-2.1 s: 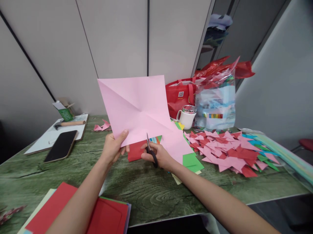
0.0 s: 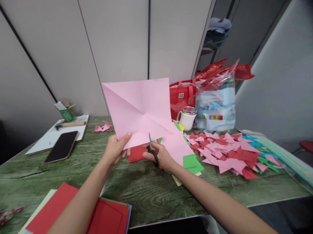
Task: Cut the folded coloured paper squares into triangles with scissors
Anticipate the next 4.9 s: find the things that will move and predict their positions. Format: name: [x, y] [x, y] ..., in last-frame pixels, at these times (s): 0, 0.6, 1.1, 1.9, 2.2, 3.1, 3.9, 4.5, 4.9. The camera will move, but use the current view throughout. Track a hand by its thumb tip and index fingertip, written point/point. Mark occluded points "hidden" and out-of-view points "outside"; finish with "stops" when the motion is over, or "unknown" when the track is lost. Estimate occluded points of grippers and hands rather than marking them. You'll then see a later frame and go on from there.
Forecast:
creased pink paper square: [141, 112] [140, 113] [139, 112] [144, 114] [144, 115] [143, 115] [144, 114] [140, 118] [140, 119]
left hand: [133, 135]/[130, 146] [133, 134]/[130, 146] [133, 134]/[130, 146] [135, 137]/[132, 149] [135, 137]/[132, 149] [135, 137]/[132, 149] [135, 137]/[133, 149] [129, 133]/[129, 134] [130, 133]/[129, 136]
right hand: [143, 155]/[144, 148] [144, 155]/[145, 149] [144, 152]/[145, 150] [144, 155]/[148, 152] [145, 155]/[148, 152] [145, 151]/[149, 154] [146, 151]/[149, 152] [144, 154]/[149, 153] [144, 155]/[148, 156]

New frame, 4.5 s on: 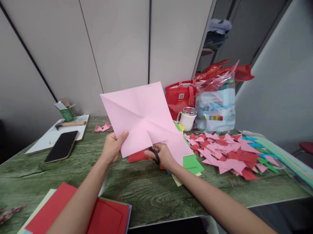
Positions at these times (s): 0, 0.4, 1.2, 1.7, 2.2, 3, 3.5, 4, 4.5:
creased pink paper square: [140, 118] [140, 119] [144, 121] [144, 120] [143, 121] [136, 117] [141, 120] [142, 120] [143, 127]
black-handled scissors: [154, 150] [153, 151] [155, 152] [155, 152] [156, 152] [159, 142] [152, 148] stops
right hand: [144, 154]/[149, 153] [144, 155]/[148, 156] [145, 153]/[147, 151] [144, 153]/[149, 155] [144, 152]/[150, 157] [155, 146]/[148, 134] [147, 154]/[147, 155] [145, 156]/[146, 157] [145, 156]/[146, 154]

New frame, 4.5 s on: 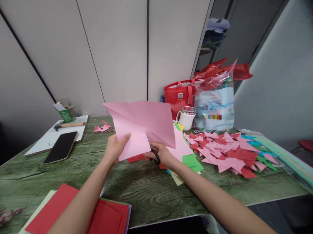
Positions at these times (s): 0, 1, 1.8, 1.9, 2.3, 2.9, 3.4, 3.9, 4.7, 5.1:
creased pink paper square: [142, 127] [141, 129] [143, 131] [141, 130] [140, 129] [142, 130] [145, 137] [144, 134] [127, 131] [130, 131]
black-handled scissors: [152, 150] [170, 132] [173, 131] [173, 131] [174, 129] [175, 128] [173, 133] [176, 129] [149, 160] [150, 158]
left hand: [132, 135]/[130, 139] [129, 135]/[130, 135] [128, 134]/[131, 136] [127, 132]/[130, 135] [125, 131]/[128, 133] [129, 136]/[130, 138] [130, 137]/[130, 137] [129, 135]/[131, 135] [122, 130]/[124, 127] [125, 132]/[127, 130]
right hand: [144, 156]/[146, 154] [162, 133]/[163, 129] [165, 130]/[167, 126] [165, 130]/[166, 127] [166, 130]/[170, 125] [167, 129]/[170, 127] [165, 133]/[168, 132] [171, 127]/[173, 124] [148, 172]/[136, 157] [145, 169]/[136, 158]

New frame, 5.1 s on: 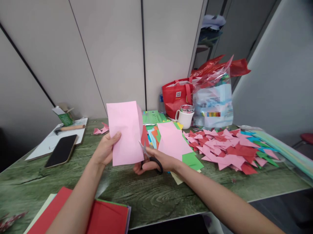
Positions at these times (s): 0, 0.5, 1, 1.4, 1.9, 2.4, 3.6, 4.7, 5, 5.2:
creased pink paper square: [128, 133] [138, 130] [134, 131] [137, 132] [139, 136] stops
black-handled scissors: [149, 159] [147, 158] [148, 157] [148, 154] [153, 153] stops
left hand: [123, 134]/[125, 132] [121, 134]/[124, 130] [118, 133]/[121, 129] [122, 135]/[124, 132] [127, 137]/[128, 135] [126, 138]/[127, 134] [127, 138]/[127, 135] [129, 140]/[129, 135] stops
right hand: [144, 169]/[135, 159] [139, 167]/[138, 141] [143, 163]/[139, 140] [141, 163]/[136, 145] [142, 161]/[138, 149] [142, 161]/[138, 149] [143, 159]/[141, 152] [142, 158]/[139, 149] stops

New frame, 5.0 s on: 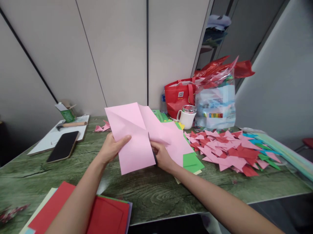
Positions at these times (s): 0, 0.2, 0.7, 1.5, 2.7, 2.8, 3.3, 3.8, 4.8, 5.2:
creased pink paper square: [139, 133] [139, 134] [139, 134] [138, 134] [140, 134] [140, 134] [140, 135] [140, 135] [141, 137] [140, 140]
black-handled scissors: [153, 151] [153, 151] [153, 152] [154, 151] [153, 150] [153, 150] [154, 151] [154, 151] [152, 145] [151, 142]

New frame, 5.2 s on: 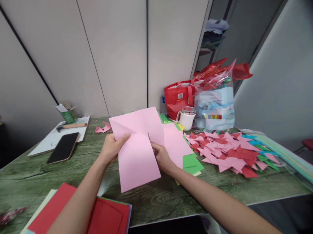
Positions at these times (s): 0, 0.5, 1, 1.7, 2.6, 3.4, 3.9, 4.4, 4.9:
black-handled scissors: [151, 144] [151, 145] [152, 147] [153, 152] stops
left hand: [130, 136]/[129, 138] [129, 136]/[129, 139] [129, 135]/[129, 139] [129, 135]/[129, 139] [131, 138]/[131, 143] [131, 138]/[130, 142] [131, 138]/[131, 142] stops
right hand: [142, 157]/[140, 149] [142, 159]/[141, 149] [142, 158]/[140, 150] [144, 157]/[142, 153] [144, 156]/[142, 150] [146, 155]/[143, 152] [146, 155]/[145, 153] [146, 155]/[143, 147] [146, 154]/[143, 147]

